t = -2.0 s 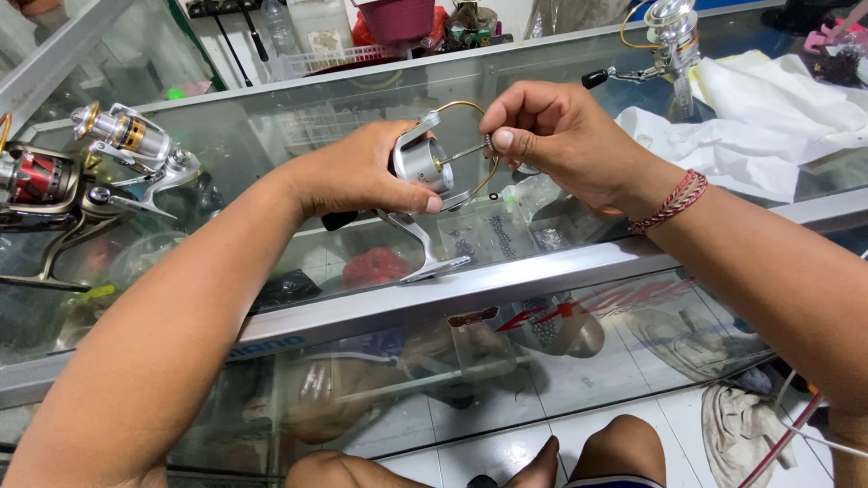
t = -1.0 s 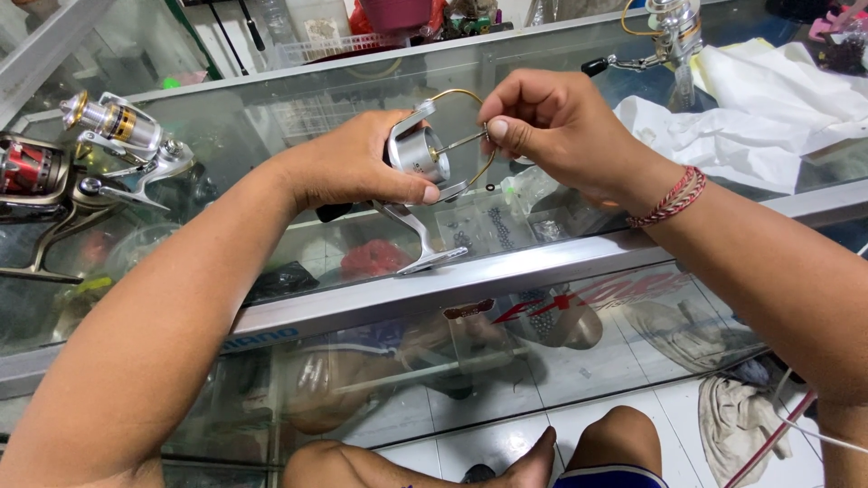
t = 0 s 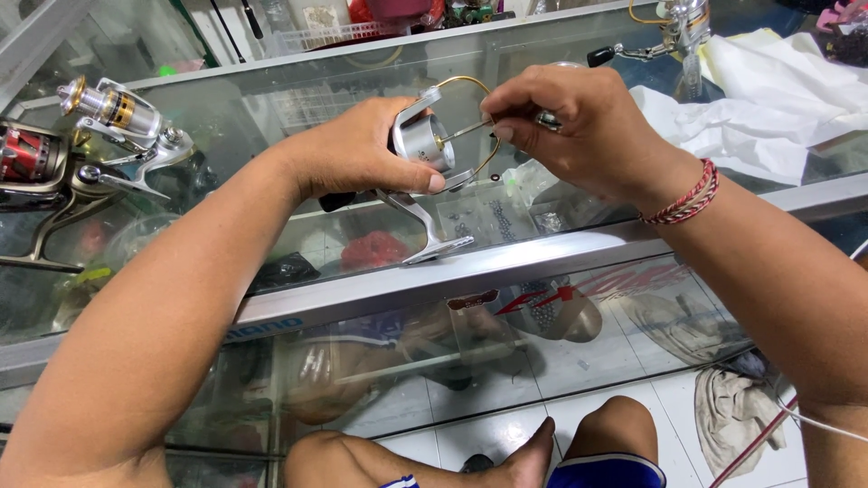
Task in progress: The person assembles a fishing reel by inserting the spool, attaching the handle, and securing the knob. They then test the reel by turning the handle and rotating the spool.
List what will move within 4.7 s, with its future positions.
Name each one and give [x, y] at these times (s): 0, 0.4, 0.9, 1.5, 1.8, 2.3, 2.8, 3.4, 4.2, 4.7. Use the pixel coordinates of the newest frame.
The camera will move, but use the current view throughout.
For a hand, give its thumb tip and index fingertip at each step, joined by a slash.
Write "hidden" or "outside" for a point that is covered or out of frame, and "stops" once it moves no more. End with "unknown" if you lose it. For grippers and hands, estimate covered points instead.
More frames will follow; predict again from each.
small metal washer: [490, 121] [485, 127] [486, 126] [463, 137] stops
small black washer: [494, 178] [494, 178] [494, 178] [494, 178] [494, 178] hidden hidden [513, 113] [502, 119] [505, 111]
left hand: [442, 189]/[434, 153] [445, 190]/[435, 154] [449, 191]/[436, 155] [449, 192]/[441, 155] [449, 190]/[446, 156] [458, 200]/[447, 159] [460, 198]/[450, 159] [448, 193]/[445, 158] stops
right hand: [492, 128]/[488, 113] [492, 132]/[480, 122] [493, 133]/[482, 124] [482, 139]/[446, 113] [535, 131]/[531, 123] [508, 180]/[506, 187] [512, 183]/[514, 190] [516, 121]/[510, 109] [505, 119]/[500, 112] [513, 116]/[508, 102]

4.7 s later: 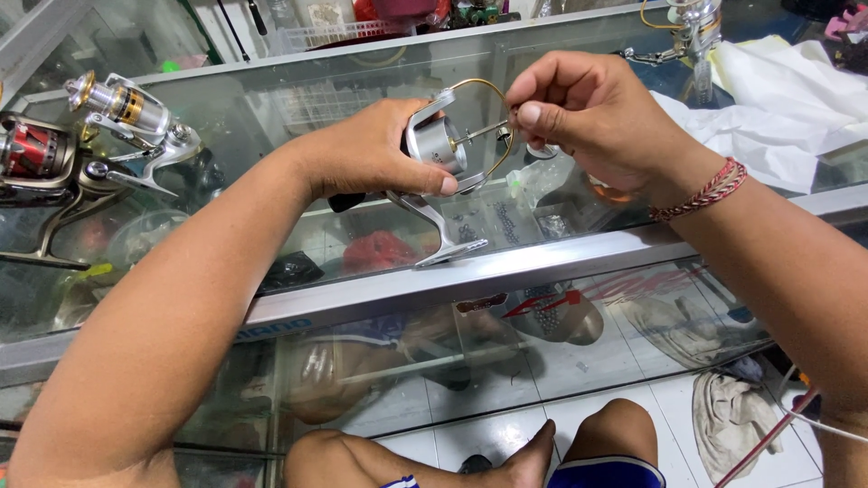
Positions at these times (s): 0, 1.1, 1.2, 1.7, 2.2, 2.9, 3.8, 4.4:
silver spinning reel body with gold bail: [433, 144] [434, 141] [433, 140] [436, 145] [435, 145] [439, 144] [451, 131] [455, 133]
silver and gold spool: [576, 79] [576, 79] [576, 79] [576, 79] [576, 79] [567, 92] [540, 88] [520, 99]
small black washer: [513, 111] [475, 133] [471, 132] [472, 137] [473, 136] [476, 136] hidden hidden
left hand: [454, 191]/[449, 155] [457, 188]/[449, 153] [457, 188]/[449, 153] [456, 193]/[448, 160] [464, 197]/[451, 159] [461, 191]/[454, 156] [484, 166]/[450, 123] [487, 165]/[442, 128]
right hand: [519, 116]/[514, 103] [488, 135]/[478, 128] [480, 139]/[471, 129] [546, 143]/[534, 128] [544, 173]/[539, 156] [541, 119]/[540, 65] [551, 20]/[514, 61] [538, 30]/[516, 60]

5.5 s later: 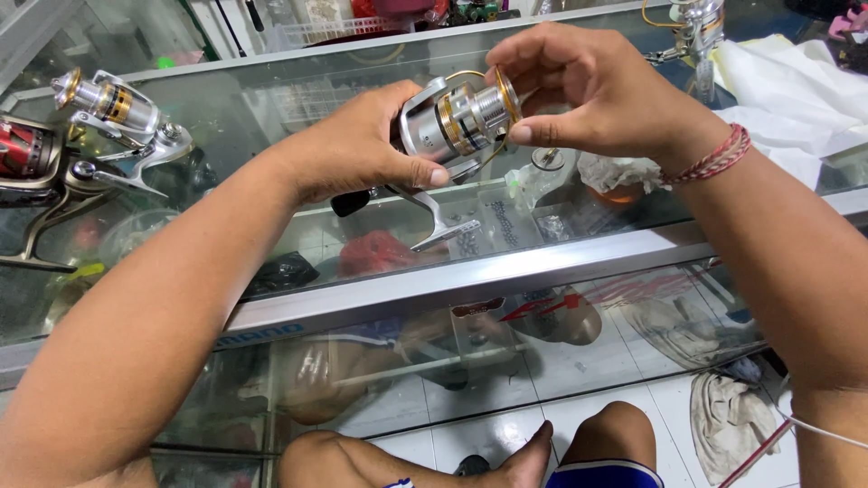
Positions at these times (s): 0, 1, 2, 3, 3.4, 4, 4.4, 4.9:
silver and gold spool: [476, 115] [461, 128] [459, 129] [463, 123] [461, 123] [460, 125] [463, 127] [469, 128]
round silver drag knob: [548, 159] [549, 158] [507, 111] [505, 112] [502, 111] [502, 109] [506, 113] [512, 112]
left hand: [448, 184]/[441, 127] [448, 189]/[448, 130] [447, 190]/[450, 127] [450, 188]/[445, 132] [450, 187]/[446, 130] [448, 187]/[446, 128] [450, 186]/[452, 128] [455, 189]/[460, 123]
right hand: [514, 142]/[488, 69] [558, 182]/[533, 164] [505, 142]/[508, 103] [508, 109]/[514, 105] [510, 112]/[513, 101] [504, 99]/[504, 97] [515, 114]/[523, 106] [517, 108]/[516, 102]

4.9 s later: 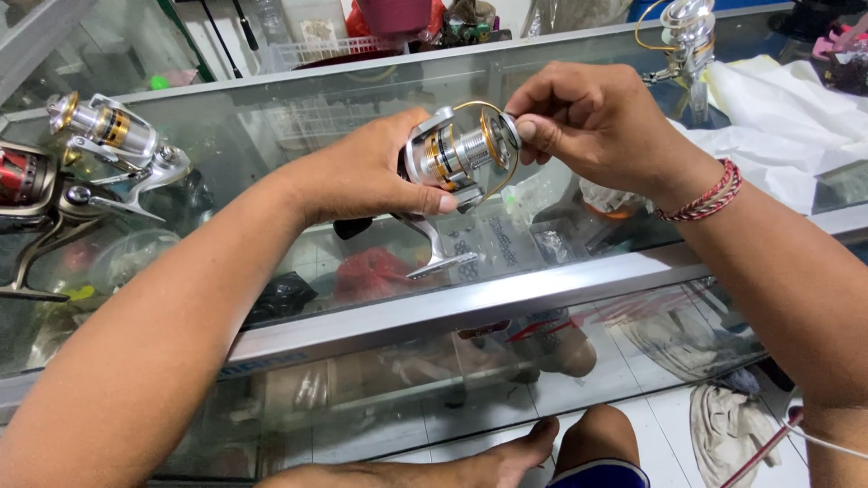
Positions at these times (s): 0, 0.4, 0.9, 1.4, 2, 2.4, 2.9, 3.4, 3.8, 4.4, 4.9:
left hand: [454, 208]/[457, 142] [454, 211]/[453, 154] [459, 211]/[454, 153] [457, 215]/[453, 155] [464, 213]/[456, 160] [462, 215]/[455, 159] [460, 216]/[452, 156] [462, 216]/[455, 160] [460, 219]/[453, 163] [461, 218]/[454, 160] [462, 216]/[460, 155]
right hand: [513, 128]/[512, 122] [521, 145]/[524, 131] [509, 140]/[513, 135] [515, 150]/[511, 136] [526, 145]/[517, 129] [518, 131]/[536, 167] [515, 149]/[528, 152] [514, 149]/[515, 143] [519, 146]/[517, 132] [517, 134]/[519, 141] [515, 130]/[538, 164]

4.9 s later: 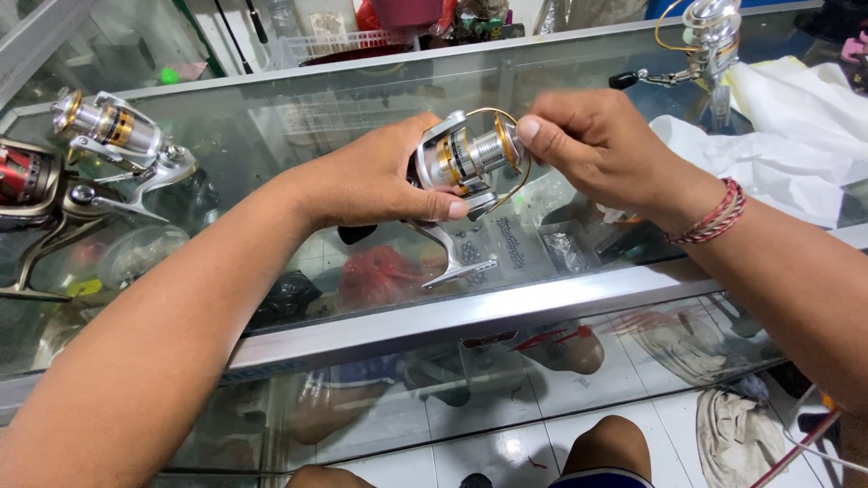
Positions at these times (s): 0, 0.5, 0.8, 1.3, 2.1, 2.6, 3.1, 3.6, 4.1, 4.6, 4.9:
silver spinning reel body with gold bail: [427, 165] [430, 166] [431, 169] [431, 169] [435, 166] [436, 163] [438, 163] [439, 162] [442, 150] [435, 142] [435, 115]
silver and gold spool: [479, 150] [479, 153] [481, 155] [480, 156] [485, 153] [486, 150] [488, 150] [490, 150] [491, 133] [485, 120] [462, 68]
round silver drag knob: [514, 138] [517, 142] [517, 145] [516, 145] [521, 144] [523, 138] [525, 141] [525, 139] [528, 119] [517, 103] [481, 31]
left hand: [465, 214]/[464, 151] [468, 216]/[462, 156] [471, 220]/[465, 156] [475, 214]/[457, 157] [478, 217]/[457, 158] [473, 212]/[464, 156] [475, 213]/[466, 156] [478, 209]/[470, 158] [485, 192]/[468, 136] [480, 175]/[470, 114] [480, 134]/[447, 80]
right hand: [520, 127]/[544, 162] [524, 126]/[545, 145] [551, 131]/[524, 136] [525, 130]/[534, 161] [527, 166]/[526, 171] [530, 140]/[526, 122] [529, 138]/[527, 126] [530, 127]/[543, 144] [577, 74]/[539, 101] [614, 110]/[546, 88] [573, 143]/[550, 132]

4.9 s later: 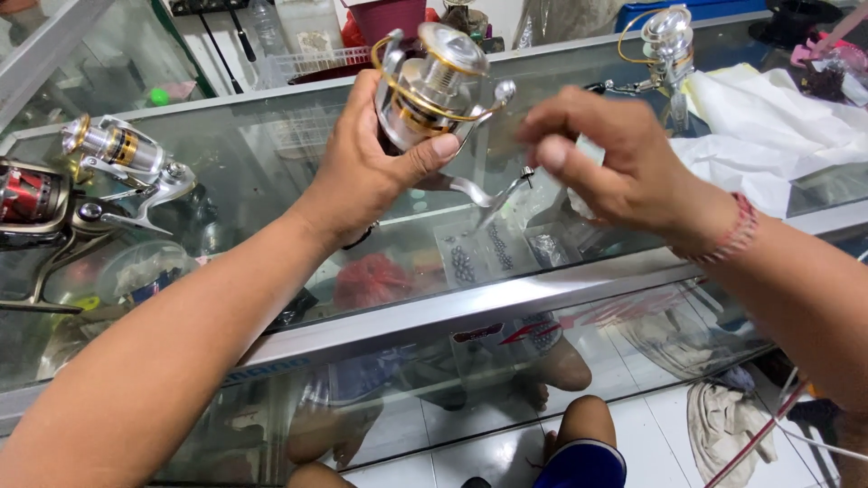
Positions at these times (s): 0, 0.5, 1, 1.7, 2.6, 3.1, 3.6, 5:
silver spinning reel body with gold bail: [414, 126] [463, 166] [500, 164] [507, 157] stops
silver and gold spool: [437, 81] [472, 124] [510, 103] [524, 93] [520, 102] [527, 100] [523, 100] [519, 101]
round silver drag knob: [453, 47] [480, 99] [519, 74] [534, 64] [528, 78] [536, 76] [532, 77] [528, 79]
reel handle with black grip: [358, 240] hidden hidden hidden hidden [367, 213] [408, 233] [429, 237]
left hand: [456, 143]/[424, 93] [478, 206]/[471, 115] [469, 166]/[446, 150] [413, 104]/[393, 125] [450, 167]/[436, 185] [395, 176]/[380, 183] [453, 199]/[452, 188] [450, 195]/[446, 190]
right hand: [543, 149]/[523, 140] [551, 206]/[593, 245] [574, 171]/[603, 218] [590, 156]/[610, 209] [587, 162]/[611, 212] [592, 159]/[615, 215] [586, 162]/[610, 214] [565, 186]/[591, 235]

